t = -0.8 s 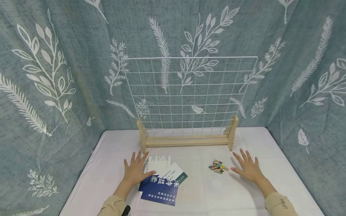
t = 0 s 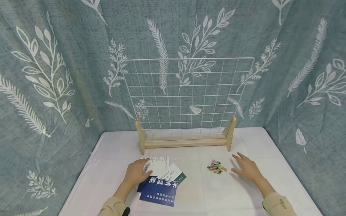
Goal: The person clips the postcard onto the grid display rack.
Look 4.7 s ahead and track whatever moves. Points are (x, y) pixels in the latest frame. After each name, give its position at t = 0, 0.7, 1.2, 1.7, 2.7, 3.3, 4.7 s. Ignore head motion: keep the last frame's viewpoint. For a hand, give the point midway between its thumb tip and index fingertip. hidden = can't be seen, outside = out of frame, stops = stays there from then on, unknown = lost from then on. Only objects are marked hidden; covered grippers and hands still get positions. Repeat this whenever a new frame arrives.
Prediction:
left hand: (145, 163) (147, 167) (147, 171) (150, 177) (150, 184) (150, 184) (149, 180)
right hand: (223, 160) (223, 162) (222, 161) (220, 162) (213, 166) stops

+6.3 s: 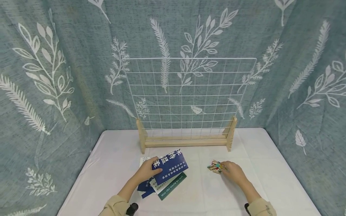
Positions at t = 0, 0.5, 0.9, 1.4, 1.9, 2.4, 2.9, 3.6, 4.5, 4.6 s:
navy blue postcard with white characters: (169, 167) (173, 160) (177, 152) (179, 144) (178, 140) (176, 138) (175, 137) (170, 135) (162, 129) (162, 128)
wooden clip with yellow decoration: (223, 167) (223, 167) (223, 167) (222, 167) (223, 167) (222, 165) (219, 159) (210, 153) (201, 155) (200, 156)
left hand: (156, 163) (160, 159) (162, 151) (164, 146) (164, 143) (162, 143) (161, 142) (156, 141) (151, 137) (150, 136)
right hand: (213, 165) (217, 165) (215, 166) (215, 166) (215, 166) (216, 165) (211, 158) (201, 152) (191, 154) (190, 154)

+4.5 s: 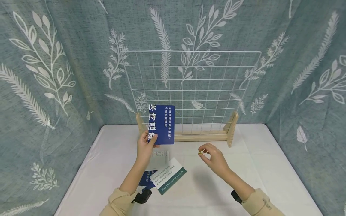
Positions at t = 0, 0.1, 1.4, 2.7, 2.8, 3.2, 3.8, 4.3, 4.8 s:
navy blue postcard with white characters: (162, 125) (161, 124) (147, 110) (132, 87) (132, 88) (132, 86) (135, 82) (134, 79) (135, 78)
wooden clip with yellow decoration: (201, 152) (200, 152) (188, 136) (159, 99) (158, 93) (159, 69) (159, 59) (159, 58) (154, 60)
left hand: (150, 132) (150, 132) (133, 115) (126, 94) (127, 94) (129, 92) (131, 89) (132, 87) (132, 85)
right hand: (191, 151) (190, 150) (180, 135) (153, 97) (152, 90) (154, 68) (154, 59) (155, 57) (151, 58)

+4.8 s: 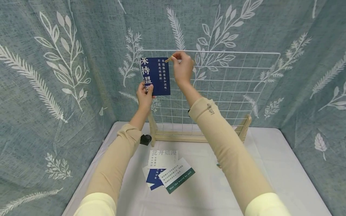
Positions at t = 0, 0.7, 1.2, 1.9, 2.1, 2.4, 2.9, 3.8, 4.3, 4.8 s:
left hand: (146, 84) (147, 83) (146, 83) (145, 85) (145, 86) (144, 88) (144, 91) (150, 103) (155, 111) (160, 119)
right hand: (166, 58) (166, 58) (166, 59) (168, 60) (169, 62) (168, 63) (169, 68) (174, 83) (178, 96) (183, 104)

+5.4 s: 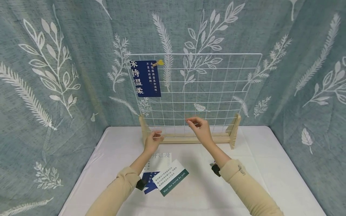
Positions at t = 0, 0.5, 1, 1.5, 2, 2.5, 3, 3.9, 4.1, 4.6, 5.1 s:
left hand: (157, 134) (158, 141) (158, 149) (155, 157) (153, 168) (156, 173) stops
right hand: (180, 121) (184, 130) (193, 142) (206, 151) (219, 155) (223, 158) (218, 157) (215, 160) stops

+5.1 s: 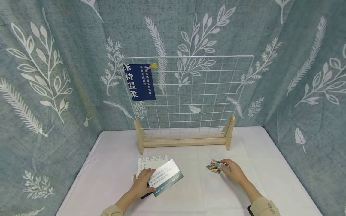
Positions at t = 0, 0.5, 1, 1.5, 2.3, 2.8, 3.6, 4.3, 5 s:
white postcard with green stripe: (164, 178) (165, 178) (167, 176) (168, 172) (171, 169) (171, 169) (173, 167) (172, 164) (172, 157)
wooden clip with teal decoration: (217, 164) (217, 164) (217, 164) (217, 164) (217, 165) (217, 164) (219, 166) (219, 161) (217, 150)
left hand: (150, 177) (151, 177) (152, 174) (152, 171) (156, 171) (157, 170) (158, 169) (157, 166) (156, 160)
right hand: (212, 163) (213, 162) (212, 162) (211, 164) (211, 165) (211, 165) (213, 166) (213, 162) (209, 150)

